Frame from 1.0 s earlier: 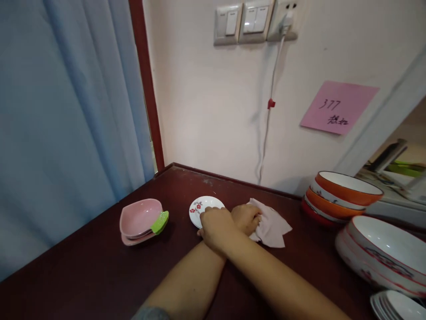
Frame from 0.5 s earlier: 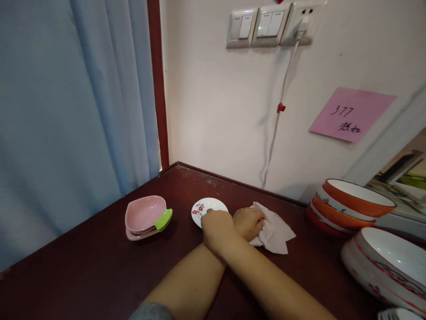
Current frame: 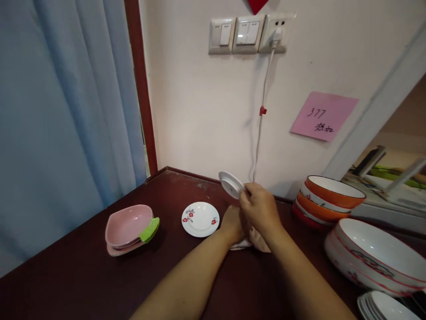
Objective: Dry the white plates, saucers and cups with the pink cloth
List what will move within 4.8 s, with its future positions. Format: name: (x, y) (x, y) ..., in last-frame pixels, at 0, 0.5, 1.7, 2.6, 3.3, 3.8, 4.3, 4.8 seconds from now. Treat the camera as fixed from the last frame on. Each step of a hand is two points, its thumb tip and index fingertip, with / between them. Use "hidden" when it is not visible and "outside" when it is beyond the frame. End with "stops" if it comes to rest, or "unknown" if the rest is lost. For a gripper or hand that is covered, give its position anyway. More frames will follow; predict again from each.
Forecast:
small white saucer with red flowers: (232, 185) (238, 193) (241, 198) (245, 197) (240, 192) (240, 192) (242, 193) (238, 191)
pink cloth: (254, 239) (250, 234) (260, 210) (256, 209) (252, 208) (255, 214) stops
right hand: (243, 192)/(240, 195) (248, 205)/(243, 201) (243, 204)/(239, 194) (243, 208)/(238, 210) (236, 216)/(230, 203) (247, 205)/(242, 203) (247, 209)/(243, 203) (242, 210)/(241, 202)

